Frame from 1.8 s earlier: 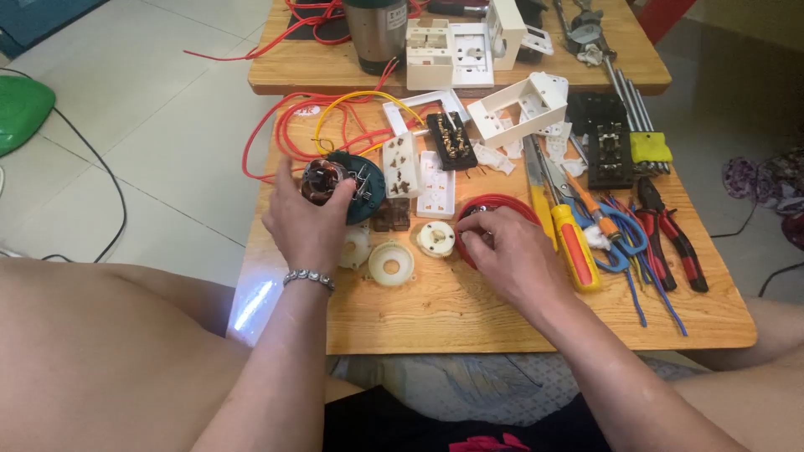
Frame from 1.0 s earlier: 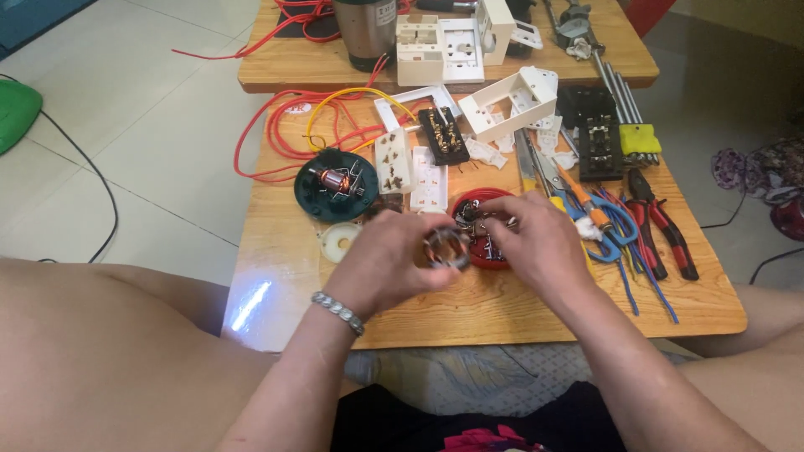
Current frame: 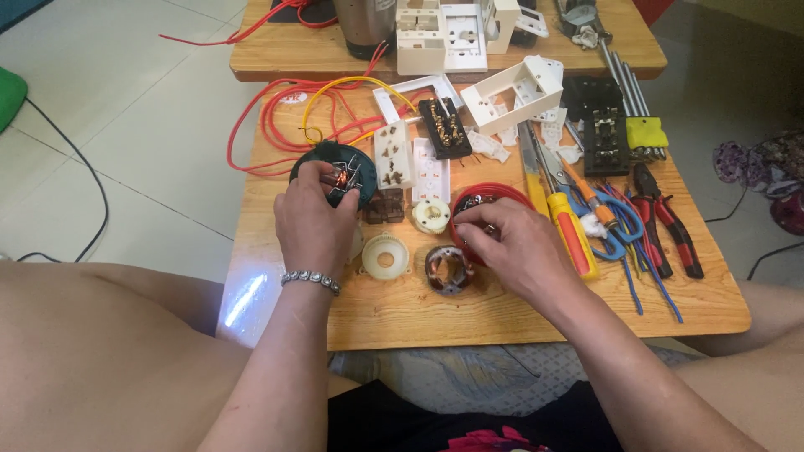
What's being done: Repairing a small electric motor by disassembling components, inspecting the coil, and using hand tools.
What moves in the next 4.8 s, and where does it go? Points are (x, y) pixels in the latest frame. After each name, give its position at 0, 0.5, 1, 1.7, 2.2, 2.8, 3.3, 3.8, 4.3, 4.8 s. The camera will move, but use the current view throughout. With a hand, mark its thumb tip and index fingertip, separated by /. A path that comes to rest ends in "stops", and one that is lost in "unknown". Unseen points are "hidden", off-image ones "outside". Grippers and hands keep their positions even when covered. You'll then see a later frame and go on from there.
ring-shaped motor stator with copper coils: (448, 270) (446, 275) (445, 272) (443, 275) (444, 271) (443, 267) (441, 265) (455, 253) (485, 231) (556, 232)
copper-wound rotor with silver mounting bracket: (339, 177) (340, 184) (346, 175) (328, 168) hidden hidden hidden (355, 209) stops
small dark metal motor end bracket: hidden hidden hidden (357, 187) hidden hidden hidden hidden (396, 151) (496, 261)
round dark teal plastic housing: (335, 177) (335, 177) (335, 177) (335, 177) (350, 186) (353, 185) (352, 192) (355, 198) (347, 196) (340, 194)
left hand: (352, 197)/(331, 174) (352, 200)/(336, 169) (334, 178)/(338, 168) (314, 166)/(311, 153) (359, 176)/(354, 188) (346, 178)/(340, 180) (342, 188)/(342, 188) (349, 186)/(350, 174) (385, 151)/(394, 149) (499, 279)/(522, 230)
right hand: (464, 237)/(457, 227) (449, 305)/(433, 253) (444, 303)/(432, 247) (447, 307)/(427, 240) (447, 303)/(431, 245) (445, 299)/(431, 243) (437, 295)/(432, 237) (454, 283)/(447, 229) (473, 256)/(493, 210) (535, 253)/(553, 212)

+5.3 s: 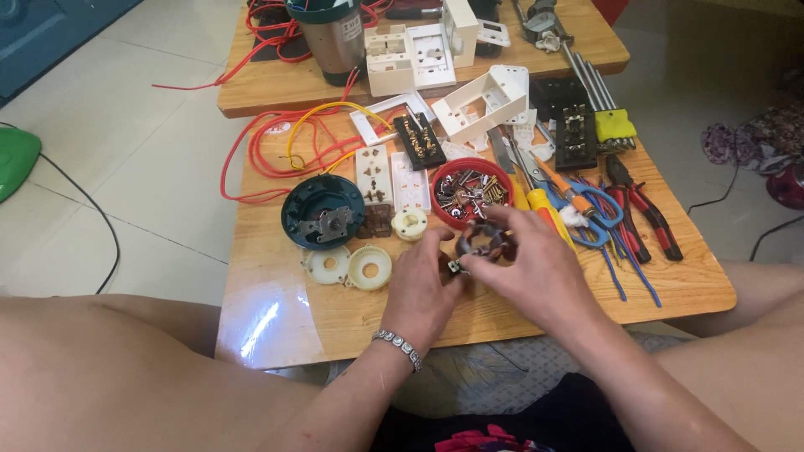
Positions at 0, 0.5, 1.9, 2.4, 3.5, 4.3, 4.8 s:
ring-shaped motor stator with copper coils: (485, 242) (478, 250) (473, 256) (474, 254) (473, 254) (463, 257) (464, 260)
left hand: (469, 277)/(451, 240) (465, 277)/(448, 241) (458, 275)/(458, 249) (462, 282)/(456, 215) (495, 287)/(469, 228) (487, 284)/(460, 222) (461, 281)/(431, 219)
right hand: (469, 263)/(489, 214) (462, 273)/(483, 227) (482, 292)/(484, 241) (486, 291)/(490, 234) (502, 278)/(484, 244) (474, 216)/(460, 203) (504, 228)/(491, 216)

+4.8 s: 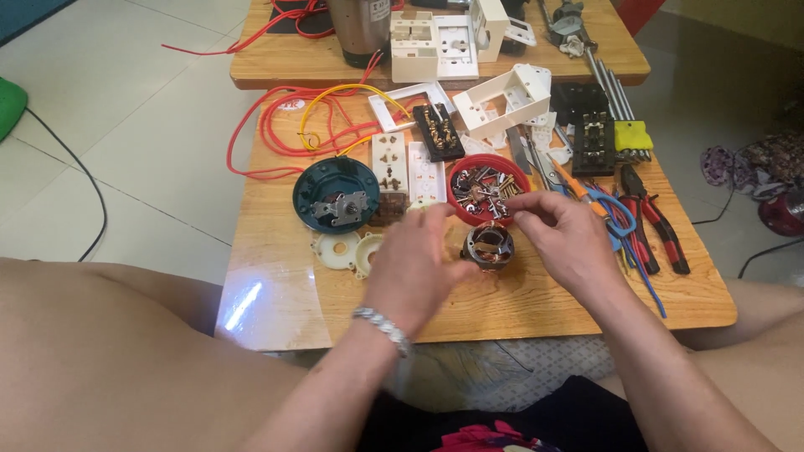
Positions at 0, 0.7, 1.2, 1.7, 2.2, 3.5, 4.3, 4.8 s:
copper-wound rotor with silver mounting bracket: (342, 207) (334, 191) (455, 198) (494, 195) (529, 214) (499, 227) stops
left hand: (477, 272)/(449, 207) (348, 207)/(319, 186) (471, 215)/(454, 178) (516, 229)/(487, 157) (499, 284)/(480, 212) (493, 275)/(480, 217) stops
right hand: (522, 222)/(509, 209) (524, 214)/(509, 199) (465, 212)/(468, 190) (525, 188)/(520, 167) (556, 206)/(555, 197) (522, 225)/(526, 214) (516, 234)/(519, 223) (511, 229)/(505, 207)

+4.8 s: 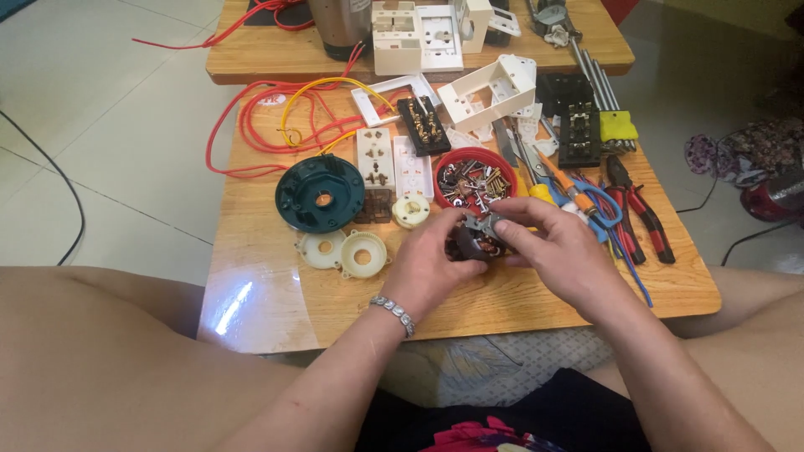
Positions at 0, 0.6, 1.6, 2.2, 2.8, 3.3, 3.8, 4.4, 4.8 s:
ring-shaped motor stator with copper coils: (475, 242) (486, 220) (453, 205) (451, 197) (450, 196) (449, 204) (463, 218) (484, 252) (488, 253)
copper-wound rotor with silver mounting bracket: (486, 229) (509, 219) (484, 206) (475, 191) (469, 190) (464, 195) (471, 198) (483, 236) (485, 239)
small dark metal motor end bracket: hidden (459, 218) (433, 210) (432, 199) (434, 196) (431, 198) hidden hidden hidden
left hand: (484, 267)/(473, 215) (476, 242)/(462, 194) (471, 213)/(441, 176) (467, 207)/(437, 163) (465, 214)/(438, 167) (470, 203)/(440, 165) (474, 200)/(462, 176) (499, 244)/(472, 236) (508, 257)/(490, 220)
right hand: (500, 226)/(495, 203) (529, 212)/(517, 194) (500, 197)/(507, 193) (500, 195)/(503, 185) (494, 208)/(501, 192) (479, 213)/(489, 193) (478, 216)/(502, 182) (494, 241)/(493, 221) (496, 243)/(493, 217)

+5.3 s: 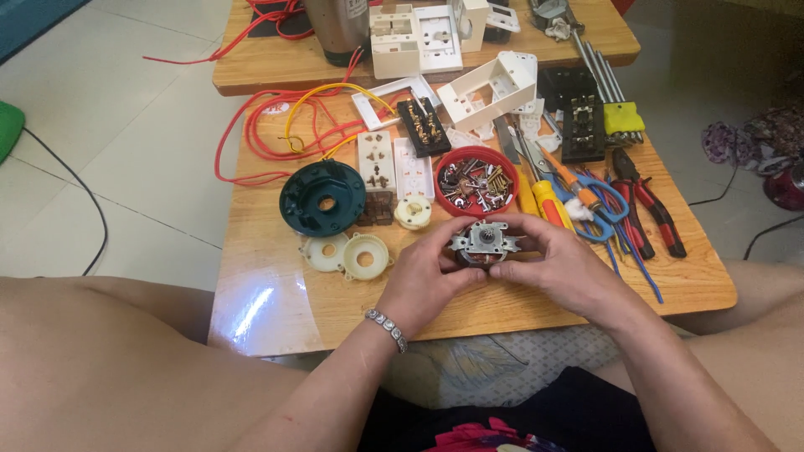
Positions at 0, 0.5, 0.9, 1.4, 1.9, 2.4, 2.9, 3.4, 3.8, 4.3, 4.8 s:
cream plastic gear assembly with shaft: (412, 212) (412, 212) (412, 212) (423, 212) (424, 219) (437, 178) (513, 225) (521, 197) (505, 204) (532, 232) (517, 239)
left hand: (486, 281)/(476, 218) (486, 277)/(467, 223) (481, 272)/(461, 222) (414, 244)/(415, 192) (423, 236)/(414, 201) (452, 202)/(419, 139) (529, 255)/(507, 193) (522, 253)/(472, 168) (502, 279)/(468, 191) (484, 269)/(469, 214) (486, 268)/(470, 211)
right hand: (492, 284)/(491, 221) (492, 283)/(493, 222) (495, 270)/(494, 219) (500, 272)/(500, 216) (497, 272)/(498, 213) (528, 222)/(529, 185) (536, 201)/(498, 196) (535, 202)/(519, 183) (504, 227)/(506, 193) (526, 249)/(537, 220) (516, 258)/(512, 225)

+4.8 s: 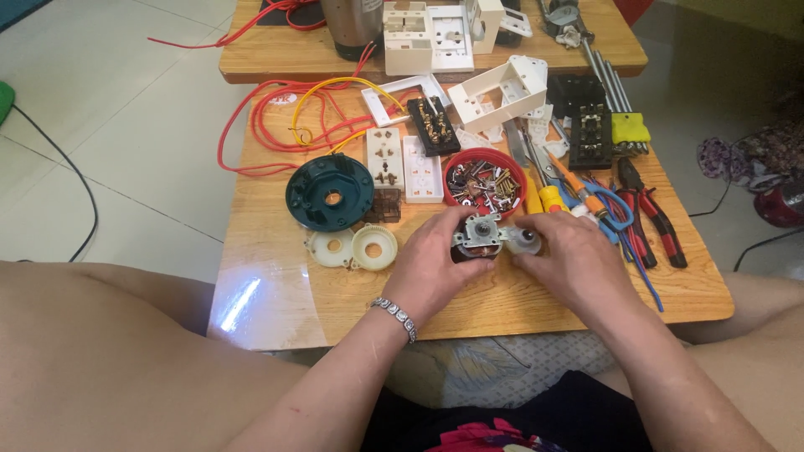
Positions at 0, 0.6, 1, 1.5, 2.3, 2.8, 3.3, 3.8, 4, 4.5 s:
ring-shaped motor stator with copper coils: (476, 245) (473, 248) (487, 258) stops
copper-wound rotor with silver mounting bracket: (481, 231) (481, 233) (494, 244) (489, 235) (493, 239) stops
cream plastic gear assembly with shaft: (524, 240) (540, 194) (438, 197) (424, 210) stops
left hand: (493, 267)/(479, 210) (493, 271)/(476, 214) (500, 277)/(483, 228) (501, 274)/(482, 219) stops
right hand: (523, 259)/(520, 225) (528, 205)/(550, 188) (442, 219)/(438, 193) (500, 181)/(496, 175) (500, 178)/(501, 167) (528, 231)/(527, 214) (533, 241)/(520, 229) (530, 244)/(522, 233) (525, 246)/(526, 229) (535, 231)/(523, 223)

